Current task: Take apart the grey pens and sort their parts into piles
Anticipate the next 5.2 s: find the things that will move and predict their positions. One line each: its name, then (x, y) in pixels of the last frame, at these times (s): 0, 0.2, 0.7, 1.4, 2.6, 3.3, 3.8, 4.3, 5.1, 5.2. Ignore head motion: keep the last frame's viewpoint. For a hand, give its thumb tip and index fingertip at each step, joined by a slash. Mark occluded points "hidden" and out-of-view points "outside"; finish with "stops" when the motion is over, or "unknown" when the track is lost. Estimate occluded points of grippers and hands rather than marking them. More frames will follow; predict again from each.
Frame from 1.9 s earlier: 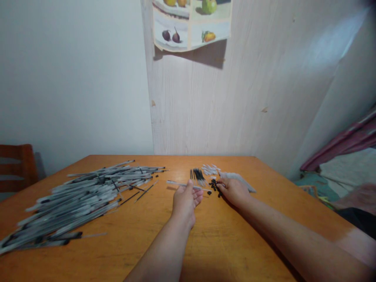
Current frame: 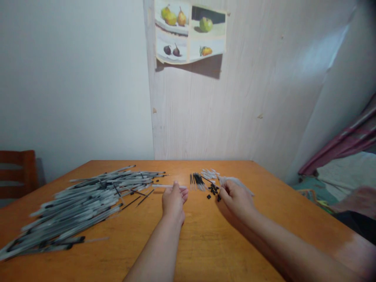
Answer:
translucent grey pen barrel: (173, 186) (173, 186) (173, 187) (174, 186) (201, 207) hidden hidden (192, 188) stops
black ink refill: (210, 181) (204, 180) (200, 180) (201, 181) hidden hidden hidden hidden hidden hidden
translucent pen tip: (154, 186) (155, 185) (156, 185) (157, 184) (203, 180) (206, 181) (209, 181) (220, 168) (210, 169) (210, 169)
left hand: (177, 179)/(180, 187) (178, 179)/(181, 187) (179, 179)/(181, 188) (180, 179)/(182, 188) (205, 187)/(207, 192) (208, 186)/(210, 189) (209, 186)/(214, 191) (191, 183)/(198, 191) stops
right hand: (222, 189)/(224, 194) (214, 185)/(215, 189) (208, 184)/(210, 187) (207, 186)/(209, 189) (204, 179)/(200, 184) (206, 180)/(202, 186) (213, 174)/(210, 180) (218, 168)/(218, 174) (211, 170)/(211, 170) (210, 170)/(210, 170)

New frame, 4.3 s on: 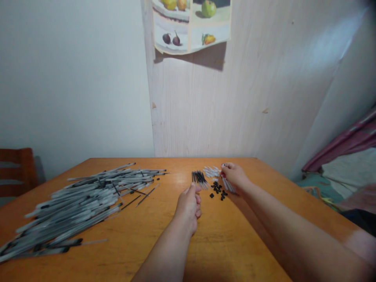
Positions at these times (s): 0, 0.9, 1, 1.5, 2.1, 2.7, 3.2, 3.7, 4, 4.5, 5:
translucent grey pen barrel: (194, 186) (195, 188) (194, 188) (195, 188) (194, 197) (199, 196) (205, 190) (229, 181) (229, 182) (227, 182) (226, 183)
translucent pen tip: (223, 165) (213, 167) (212, 167) (213, 167) hidden hidden hidden hidden hidden hidden hidden
left hand: (194, 182)/(200, 189) (195, 181)/(201, 191) (195, 181)/(201, 191) (195, 182)/(201, 192) (186, 182)/(201, 190) (195, 186)/(197, 186) (201, 185)/(201, 187) (194, 184)/(194, 186) stops
right hand: (221, 166)/(221, 172) (213, 168)/(213, 167) (212, 167)/(212, 167) (213, 166)/(213, 167) (213, 161)/(211, 163) (207, 205)/(210, 211) (217, 202)/(221, 210) (234, 188)/(238, 195) stops

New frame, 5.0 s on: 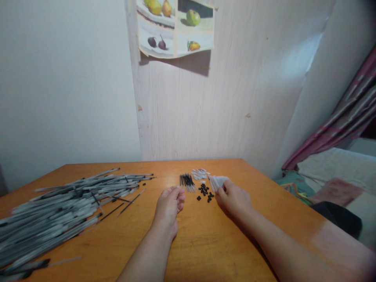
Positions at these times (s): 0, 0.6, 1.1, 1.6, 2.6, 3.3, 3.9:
right hand: (221, 188)/(223, 194) (199, 209)/(204, 218) (197, 212)/(204, 218) stops

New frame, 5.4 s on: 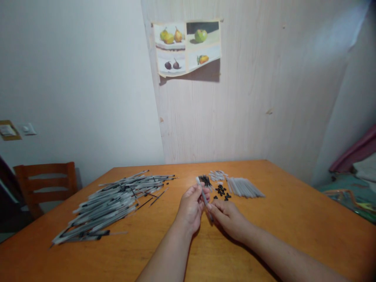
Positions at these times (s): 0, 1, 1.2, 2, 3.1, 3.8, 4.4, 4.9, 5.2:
translucent grey pen barrel: (206, 204) (220, 198) (220, 199) (206, 217) (202, 212) (203, 212) (202, 210) (197, 200) (200, 198)
translucent pen cap: (199, 182) (221, 192) (222, 192) (231, 183) (214, 173) (213, 174) (212, 175) hidden hidden
small black end plug: (212, 223) hidden hidden (204, 235) (202, 227) (203, 228) (203, 227) (202, 214) (204, 210)
left hand: (201, 186)/(203, 186) (227, 202)/(223, 205) (228, 204)/(223, 205) (213, 197)/(215, 197) (205, 193)/(205, 194) (205, 193)/(205, 195) (202, 192)/(205, 192) (193, 185)/(194, 183) (196, 185)/(197, 182)
right hand: (209, 206)/(215, 218) (223, 189)/(218, 199) (223, 190)/(219, 199) (236, 180)/(233, 183) (219, 176)/(218, 176) (216, 175)/(216, 177) (219, 172)/(218, 176) (204, 212)/(207, 224) (204, 210)/(208, 221)

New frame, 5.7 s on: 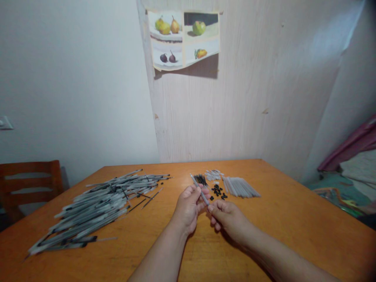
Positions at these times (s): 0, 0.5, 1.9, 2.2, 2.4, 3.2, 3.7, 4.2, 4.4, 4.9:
translucent grey pen barrel: (201, 193) (201, 193) (199, 192) (197, 193) (198, 193) (197, 193) (191, 193) (188, 193) stops
small black end plug: (209, 206) (211, 205) (210, 203) (210, 202) (211, 203) (209, 203) (211, 203) (221, 200) (225, 198) (225, 198)
left hand: (201, 188)/(202, 188) (202, 187)/(199, 191) (201, 189)/(200, 191) (201, 188)/(198, 192) (200, 188)/(198, 192) (200, 188)/(198, 194) (195, 187)/(194, 194) (191, 186)/(190, 193) stops
right hand: (208, 206)/(212, 216) (207, 210)/(215, 212) (209, 204)/(212, 209) (208, 205)/(214, 208) (211, 200)/(213, 212) (209, 203)/(211, 210) (210, 207)/(213, 209) unknown

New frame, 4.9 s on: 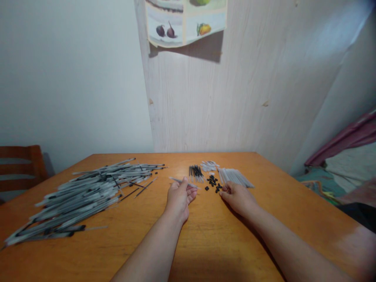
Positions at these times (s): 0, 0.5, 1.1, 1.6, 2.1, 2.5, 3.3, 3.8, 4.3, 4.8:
translucent grey pen barrel: (183, 183) (184, 182) (190, 185) (177, 180) (164, 180) (167, 178) (169, 177) (168, 178) (171, 178) (181, 179)
black ink refill: (199, 188) (199, 189) (204, 193) (197, 189) (208, 184) (205, 179) (198, 173) (199, 174) (198, 173) hidden
left hand: (187, 177)/(186, 183) (188, 177)/(187, 184) (194, 179)/(193, 185) (181, 175)/(180, 181) (167, 171)/(169, 179) (171, 171)/(172, 179) (172, 171)/(173, 179) (172, 170)/(173, 179) (174, 171)/(174, 179) (185, 173)/(184, 179)

